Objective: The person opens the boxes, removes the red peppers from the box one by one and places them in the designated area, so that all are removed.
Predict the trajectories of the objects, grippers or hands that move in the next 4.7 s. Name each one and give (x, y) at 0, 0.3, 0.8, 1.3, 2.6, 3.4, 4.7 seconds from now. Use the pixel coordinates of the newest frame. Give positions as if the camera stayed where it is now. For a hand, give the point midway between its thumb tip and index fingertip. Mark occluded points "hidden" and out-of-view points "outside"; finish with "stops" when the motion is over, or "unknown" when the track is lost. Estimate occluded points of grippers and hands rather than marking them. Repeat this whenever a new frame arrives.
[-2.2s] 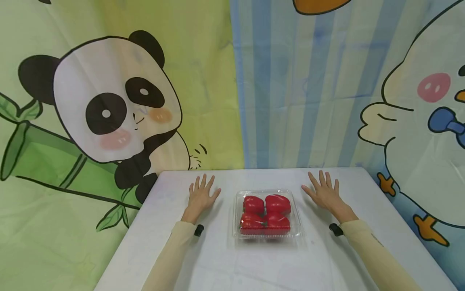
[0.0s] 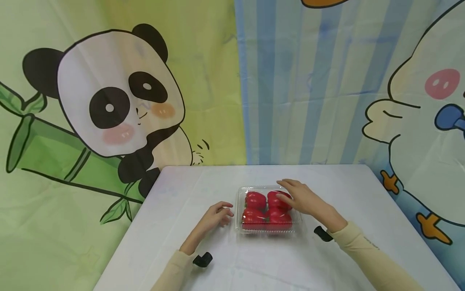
left hand: (229, 209) (229, 212) (232, 218) (233, 221) (233, 223) (236, 232) (236, 234)
right hand: (277, 191) (268, 197) (252, 208) (236, 223) (235, 238) (233, 237) (234, 233)

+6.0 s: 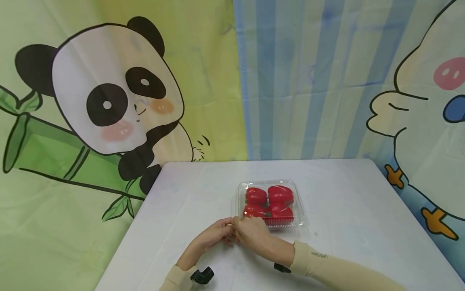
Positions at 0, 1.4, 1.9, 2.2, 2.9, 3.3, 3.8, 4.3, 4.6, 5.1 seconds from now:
clear plastic clamshell box: (269, 205) (269, 204) (270, 204) (269, 203) (269, 202) (269, 202) (269, 199) (269, 197) stops
left hand: (237, 232) (238, 205) (239, 200) (241, 198) stops
right hand: (235, 230) (261, 226) (280, 224) (289, 222) (302, 209) (305, 200) (301, 180) (298, 165) (298, 163) (292, 169)

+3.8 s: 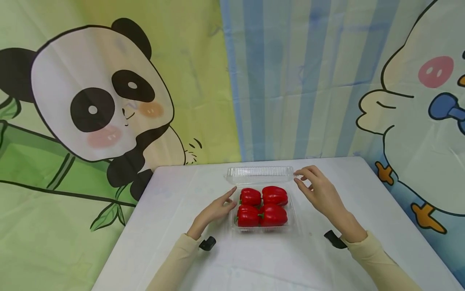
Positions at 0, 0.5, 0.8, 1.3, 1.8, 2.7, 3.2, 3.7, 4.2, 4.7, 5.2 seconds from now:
right hand: (294, 180) (291, 165) (291, 164) (285, 170) (286, 173) (285, 176) (285, 178) (285, 179) (283, 179) (282, 182) (281, 183)

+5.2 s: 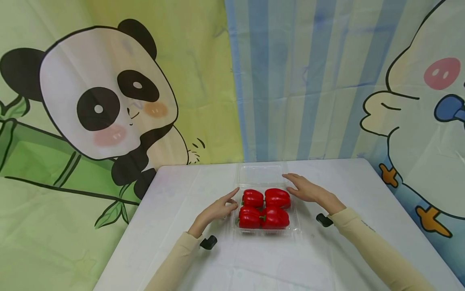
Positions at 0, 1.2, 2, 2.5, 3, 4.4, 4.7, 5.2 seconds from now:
right hand: (284, 184) (273, 190) (262, 195) (254, 199) (249, 203) (249, 207) stops

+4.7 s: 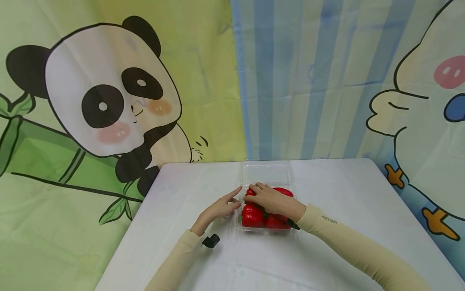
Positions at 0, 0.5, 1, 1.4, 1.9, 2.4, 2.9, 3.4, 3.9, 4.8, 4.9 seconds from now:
red bell pepper: (255, 196) (255, 196) (255, 195) (254, 194) (255, 193) (256, 191) (256, 190) (257, 190) (260, 188) (267, 184) (268, 184)
right hand: (252, 207) (252, 206) (252, 204) (251, 204) (251, 203) (252, 202) (252, 200) (254, 199) (257, 196) (263, 192) (264, 192)

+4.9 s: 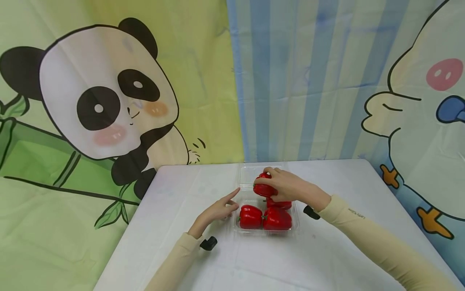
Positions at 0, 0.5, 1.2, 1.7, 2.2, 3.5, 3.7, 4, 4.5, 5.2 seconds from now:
red bell pepper: (265, 185) (268, 184) (275, 181) (281, 180) (288, 180) (302, 181) (304, 183) (305, 187) (306, 190) (307, 191)
right hand: (262, 193) (265, 192) (272, 190) (279, 188) (286, 187) (300, 187) (302, 189) (303, 191) stops

